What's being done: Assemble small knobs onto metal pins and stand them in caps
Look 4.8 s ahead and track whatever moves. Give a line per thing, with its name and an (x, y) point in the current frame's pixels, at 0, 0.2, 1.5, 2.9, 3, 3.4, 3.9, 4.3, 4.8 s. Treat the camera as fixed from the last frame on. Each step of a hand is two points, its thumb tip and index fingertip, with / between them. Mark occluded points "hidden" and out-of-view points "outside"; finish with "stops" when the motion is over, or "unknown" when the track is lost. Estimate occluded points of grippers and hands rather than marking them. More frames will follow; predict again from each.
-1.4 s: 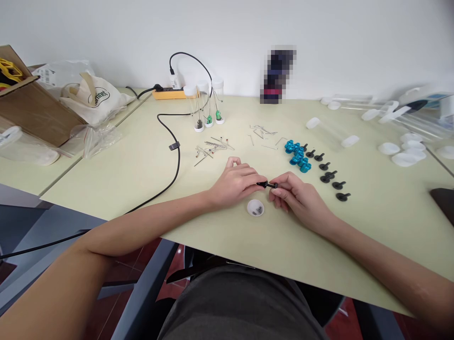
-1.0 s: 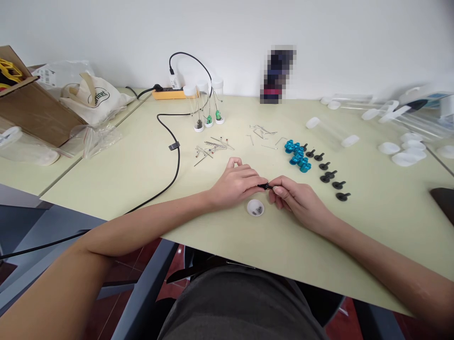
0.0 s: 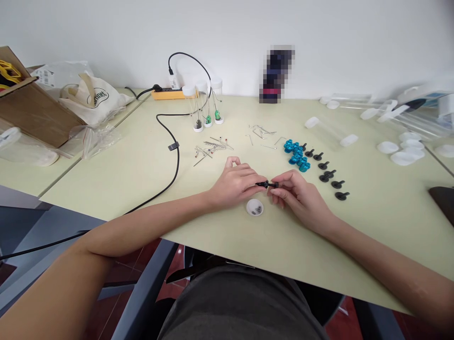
black knob: (265, 184) (266, 186) (265, 168) stops
thin threaded metal pin: (273, 185) (274, 186) (272, 168) stops
left hand: (267, 187)/(265, 183) (266, 188)/(266, 183) (264, 170)/(267, 165) stops
right hand: (276, 189)/(274, 184) (276, 188)/(273, 187) (280, 167)/(274, 172) (276, 171)/(272, 169) (275, 171)/(271, 168) (276, 173)/(272, 167) (275, 173)/(271, 169) (276, 172)/(268, 169) (276, 171)/(266, 170)

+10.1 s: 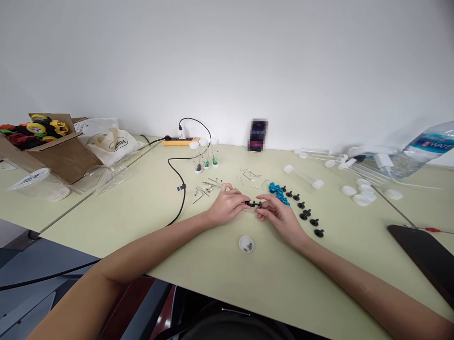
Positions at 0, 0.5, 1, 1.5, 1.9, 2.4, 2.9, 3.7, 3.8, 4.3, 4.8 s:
right hand: (262, 209)/(257, 200) (262, 208)/(256, 203) (263, 207)/(259, 204) (263, 206)/(259, 207) (266, 203)/(259, 201) (267, 202)/(258, 204) (265, 204)/(258, 205) (263, 206)/(258, 210) stops

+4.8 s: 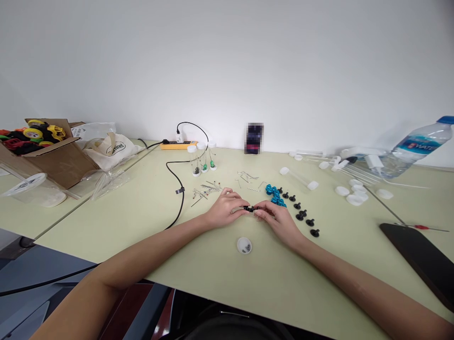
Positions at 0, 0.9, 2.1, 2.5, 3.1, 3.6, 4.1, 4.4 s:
right hand: (258, 210)/(255, 212) (259, 210)/(256, 207) (260, 208)/(258, 217) (261, 206)/(259, 220) (259, 211)/(257, 208) (258, 211)/(257, 211) (257, 211)/(257, 213) (258, 213)/(258, 209)

